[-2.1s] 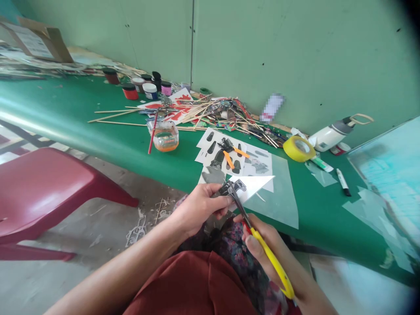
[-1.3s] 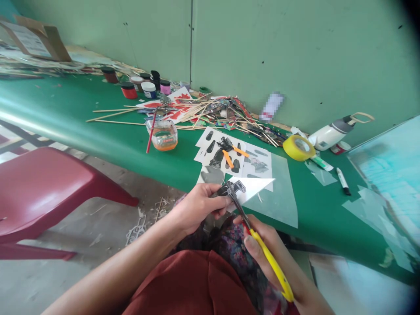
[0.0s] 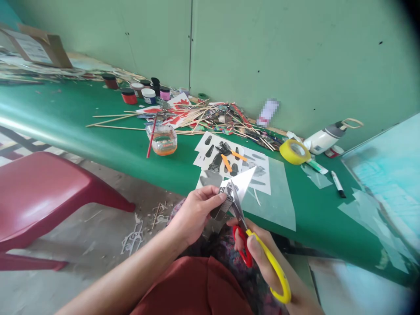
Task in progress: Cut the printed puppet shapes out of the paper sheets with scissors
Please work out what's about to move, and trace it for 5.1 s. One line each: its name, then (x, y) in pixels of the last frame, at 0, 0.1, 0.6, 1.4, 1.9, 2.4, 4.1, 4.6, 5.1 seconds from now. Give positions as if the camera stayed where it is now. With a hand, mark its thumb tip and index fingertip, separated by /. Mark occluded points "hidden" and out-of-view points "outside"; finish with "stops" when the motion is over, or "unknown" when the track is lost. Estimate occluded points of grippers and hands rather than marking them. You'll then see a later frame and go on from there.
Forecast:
scissors with yellow and red handles: (245, 229) (246, 230) (246, 232) (249, 234) (249, 234) (250, 235) (261, 242) hidden hidden
pointed paper piece with black printed puppet shape: (230, 192) (230, 192) (231, 193) (235, 194) (234, 195) (234, 196) (240, 202) stops
left hand: (229, 193)/(222, 199) (230, 194)/(223, 199) (232, 198)/(223, 199) (235, 201)/(229, 202) (233, 202)/(228, 202) (234, 203)/(226, 202) (236, 210)/(228, 211) (241, 209)/(233, 209) (241, 211)/(231, 214)
right hand: (247, 237)/(234, 232) (247, 235)/(233, 234) (247, 236)/(229, 233) (250, 238)/(235, 241) (250, 236)/(233, 228) (246, 240)/(232, 235) (268, 252)/(249, 231) unknown

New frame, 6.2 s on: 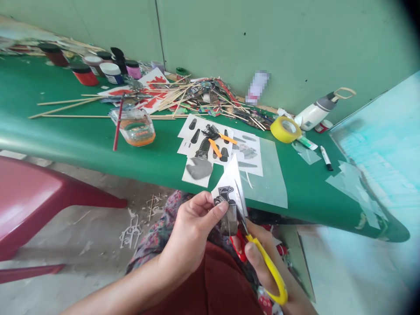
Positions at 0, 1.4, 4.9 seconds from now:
left hand: (230, 204)/(221, 208) (227, 201)/(218, 206) (218, 204)/(206, 209)

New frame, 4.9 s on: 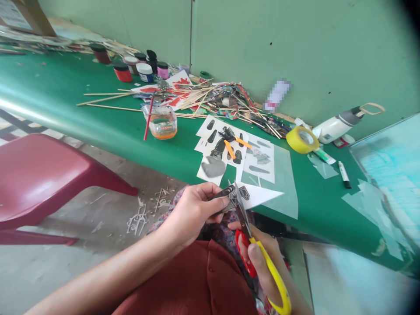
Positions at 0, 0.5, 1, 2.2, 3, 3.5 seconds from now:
left hand: (235, 199)/(222, 202) (233, 199)/(220, 202) (232, 194)/(224, 205) (239, 200)/(228, 213) stops

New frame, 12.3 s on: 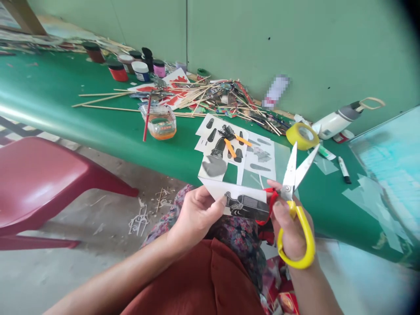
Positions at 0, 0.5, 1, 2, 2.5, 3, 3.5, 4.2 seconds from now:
scissors with yellow and red handles: (288, 200) (273, 203) (272, 211) (273, 203) (280, 206) (280, 209) (279, 211) (276, 255)
pointed paper piece with black printed puppet shape: (238, 198) (231, 193) (235, 192) (240, 194) (248, 197) (248, 200) (247, 200) (241, 192)
left hand: (230, 197)/(233, 195) (224, 187)/(219, 185) (230, 195)/(232, 195) (240, 194)/(243, 197) (250, 197)/(251, 200) (253, 205)/(253, 202) (251, 203)/(256, 203) (243, 195)/(243, 198)
right hand: (272, 204)/(271, 185) (250, 207)/(254, 184) (248, 209)/(255, 188) (252, 206)/(253, 189) (258, 207)/(259, 190) (259, 210)/(259, 193) (257, 213)/(257, 199) (273, 261)/(255, 239)

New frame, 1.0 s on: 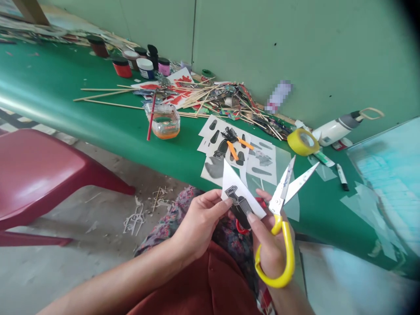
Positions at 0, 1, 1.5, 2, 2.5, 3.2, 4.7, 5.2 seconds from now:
scissors with yellow and red handles: (276, 216) (277, 208) (284, 211) (284, 215) (283, 217) (278, 261) (271, 247) (272, 251)
pointed paper piece with black printed puppet shape: (239, 196) (244, 199) (252, 202) (252, 204) (251, 205) (246, 196) (251, 204) (253, 207)
left hand: (235, 199)/(236, 199) (245, 198)/(247, 201) (254, 202)/(255, 205) (257, 210)/(257, 207) (256, 207)/(261, 208) (247, 199)/(247, 202) (250, 207)/(243, 218) (254, 211)/(246, 220)
right hand: (251, 214)/(258, 192) (255, 211)/(257, 193) (261, 212)/(262, 194) (262, 215)/(263, 197) (260, 218)/(261, 203) (277, 268)/(256, 244) (263, 246)/(259, 255) (263, 254)/(263, 264)

